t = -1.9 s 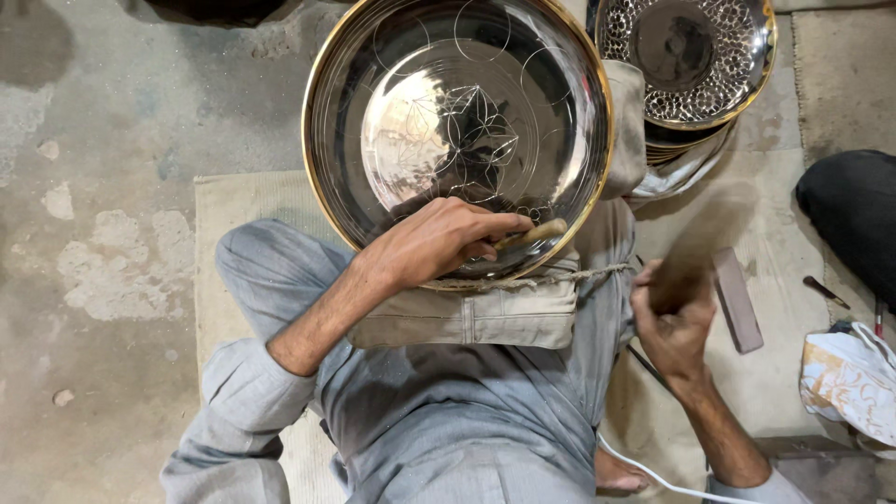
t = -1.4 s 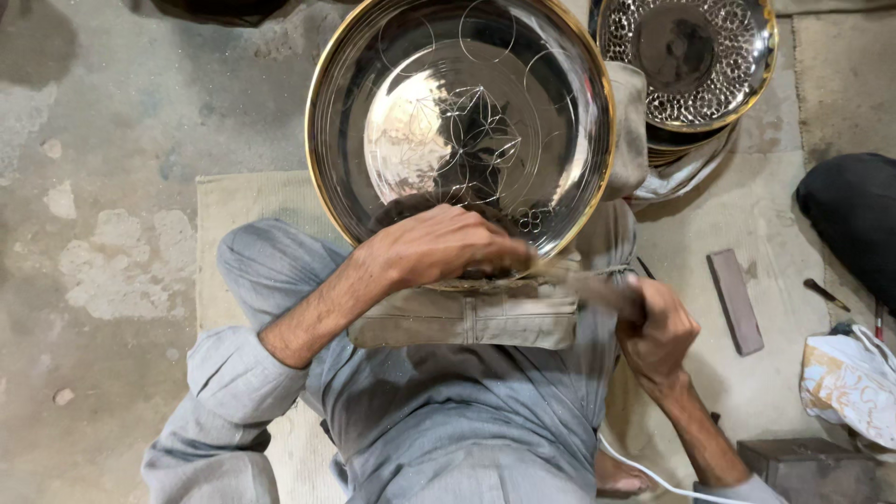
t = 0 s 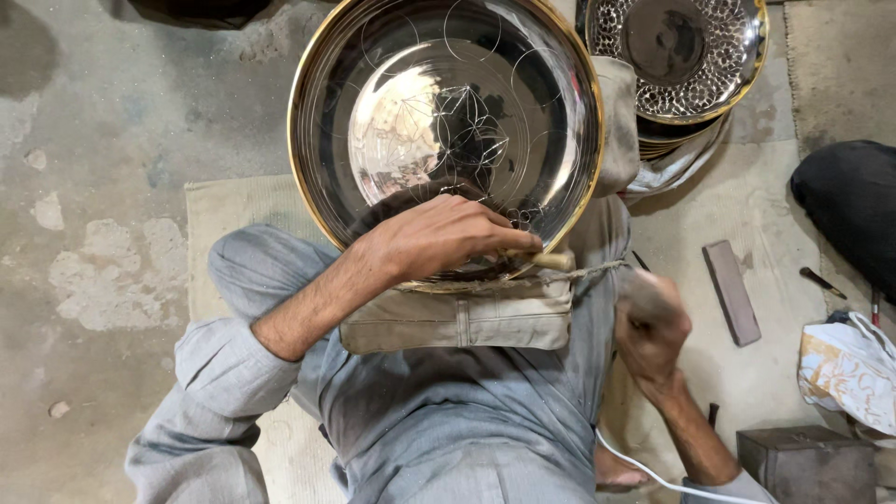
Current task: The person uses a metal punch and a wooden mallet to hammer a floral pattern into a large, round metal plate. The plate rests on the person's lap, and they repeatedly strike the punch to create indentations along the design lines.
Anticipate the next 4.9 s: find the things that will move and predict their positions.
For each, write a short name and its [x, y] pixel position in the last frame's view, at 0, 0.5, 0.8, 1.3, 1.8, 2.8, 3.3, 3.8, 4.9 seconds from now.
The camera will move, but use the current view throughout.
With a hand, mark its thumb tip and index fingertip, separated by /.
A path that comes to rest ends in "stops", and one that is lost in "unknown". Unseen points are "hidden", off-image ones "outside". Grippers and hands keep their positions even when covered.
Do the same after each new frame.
slim metal punch: [540, 259] [519, 217] [504, 207] [461, 199] [459, 198] [490, 197] [511, 208] [526, 229] [374, 176]
long wooden mallet: [647, 301] [637, 243] [633, 223] [616, 154] [612, 128] [632, 165] [635, 196] [638, 245] [587, 131]
left hand: [493, 240]/[544, 232] [485, 243]/[518, 199] [482, 236]/[496, 189] [476, 228]/[460, 183] [478, 229]/[457, 185] [486, 236]/[485, 187] [492, 244]/[510, 197] [493, 255]/[530, 214] [398, 221]/[374, 161]
right hand: [625, 286]/[638, 262] [642, 262]/[658, 215] [659, 256]/[658, 195] [636, 207]/[632, 123] [634, 141]/[602, 83] [646, 195]/[637, 129] [667, 238]/[673, 170] [641, 269]/[672, 223] [568, 207]/[594, 157]

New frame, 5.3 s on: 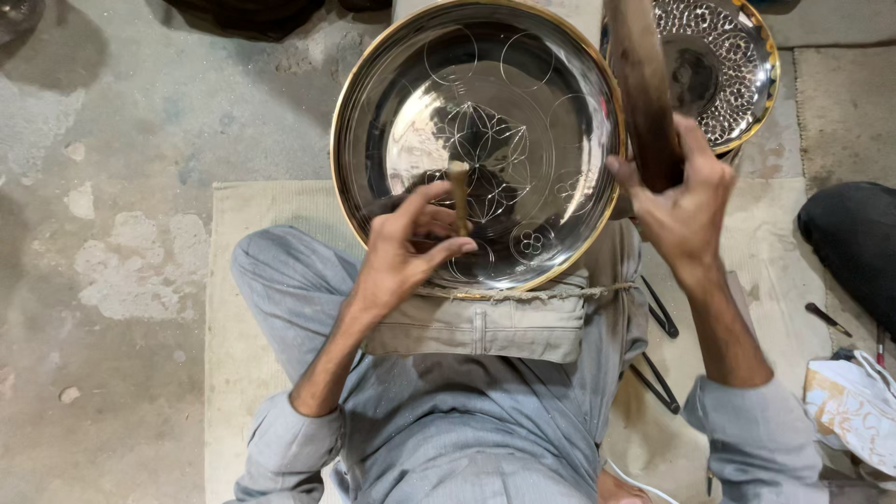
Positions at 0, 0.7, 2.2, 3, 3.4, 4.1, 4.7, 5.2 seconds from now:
slim metal punch: [461, 199] [515, 229] [463, 209] [505, 217] [471, 183] [521, 222] [529, 245] [534, 259]
long wooden mallet: [644, 98] [624, 222] [628, 192] [624, 224] [753, 277] [676, 222] [608, 257] [599, 277]
left hand: [470, 242]/[458, 184] [491, 256]/[515, 211] [476, 240]/[460, 194] [487, 249]/[500, 201] [472, 218]/[474, 171] [491, 248]/[523, 208] [494, 257]/[534, 230] [493, 244]/[542, 238]
right hand: [611, 159]/[646, 121] [641, 277]/[656, 217] [639, 224]/[609, 156] [646, 270]/[654, 199] [652, 291]/[686, 273] [614, 290]/[642, 264] [612, 304]/[639, 272] [602, 305]/[631, 280]

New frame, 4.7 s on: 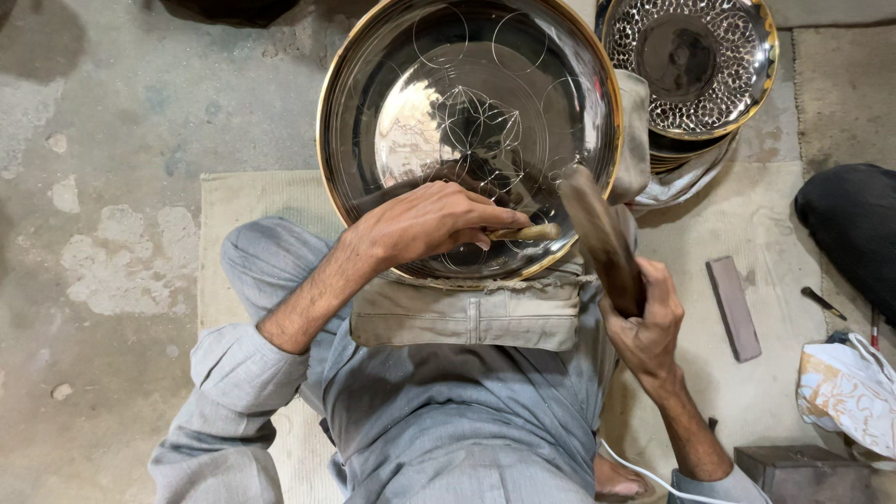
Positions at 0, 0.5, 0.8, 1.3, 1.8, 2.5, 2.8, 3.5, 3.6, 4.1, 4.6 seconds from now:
slim metal punch: [524, 234] [529, 247] [524, 235] [497, 196] [464, 189] [442, 192] [445, 199] [438, 198] [437, 198] [434, 199] [450, 193]
long wooden mallet: [603, 245] [595, 265] [642, 265] [636, 186] [611, 153] [602, 142] [610, 150] [636, 155] [626, 152] [575, 137] [565, 118]
left hand: [489, 246]/[528, 218] [487, 233]/[537, 226] [486, 237]/[526, 217] [475, 230]/[488, 182] [464, 222]/[455, 173] [460, 220]/[441, 184] [464, 222]/[438, 185] [464, 219]/[441, 197] [464, 221]/[440, 197] [465, 221]/[439, 198] [469, 220]/[448, 184]
right hand: [608, 292]/[635, 259] [598, 293]/[627, 268] [612, 282]/[633, 263] [640, 242]/[673, 181] [638, 170]/[608, 111] [601, 159]/[550, 99] [601, 169]/[562, 106] [633, 186]/[579, 122] [619, 190]/[572, 117] [590, 170]/[537, 110] [610, 177]/[580, 95]

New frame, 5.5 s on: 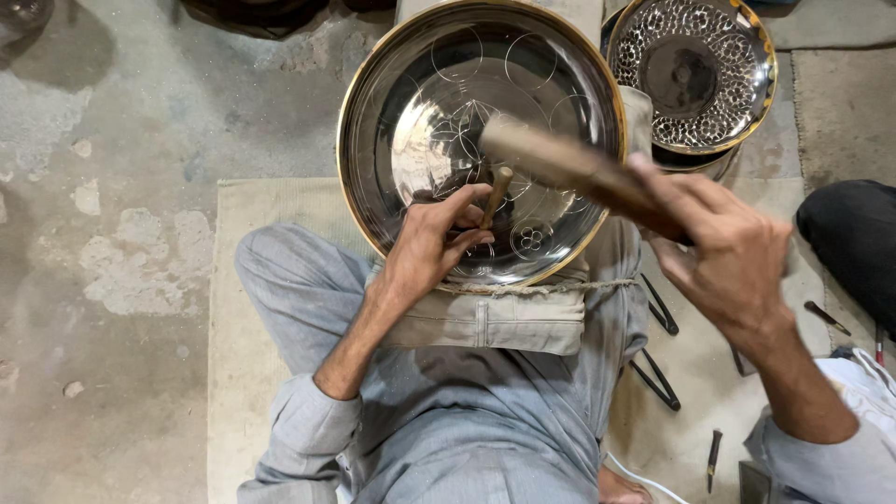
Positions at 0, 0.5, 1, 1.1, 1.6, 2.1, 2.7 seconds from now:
slim metal punch: [496, 197] [517, 214] [520, 222] [519, 221] [511, 219] [514, 226] [506, 222]
long wooden mallet: [616, 189] [623, 216] [628, 241] [671, 226] [615, 244] [678, 215] [616, 231]
left hand: [491, 238]/[493, 191] [497, 245]/[517, 197] [494, 253]/[519, 207] [491, 250]/[516, 206] [488, 251]/[512, 205] [486, 255]/[513, 210] [481, 252]/[504, 201]
right hand: [645, 230]/[638, 153] [648, 266]/[662, 202] [650, 290]/[667, 227] [649, 289]/[678, 224] [641, 294]/[643, 226] [645, 278]/[675, 214] [641, 271]/[642, 206]

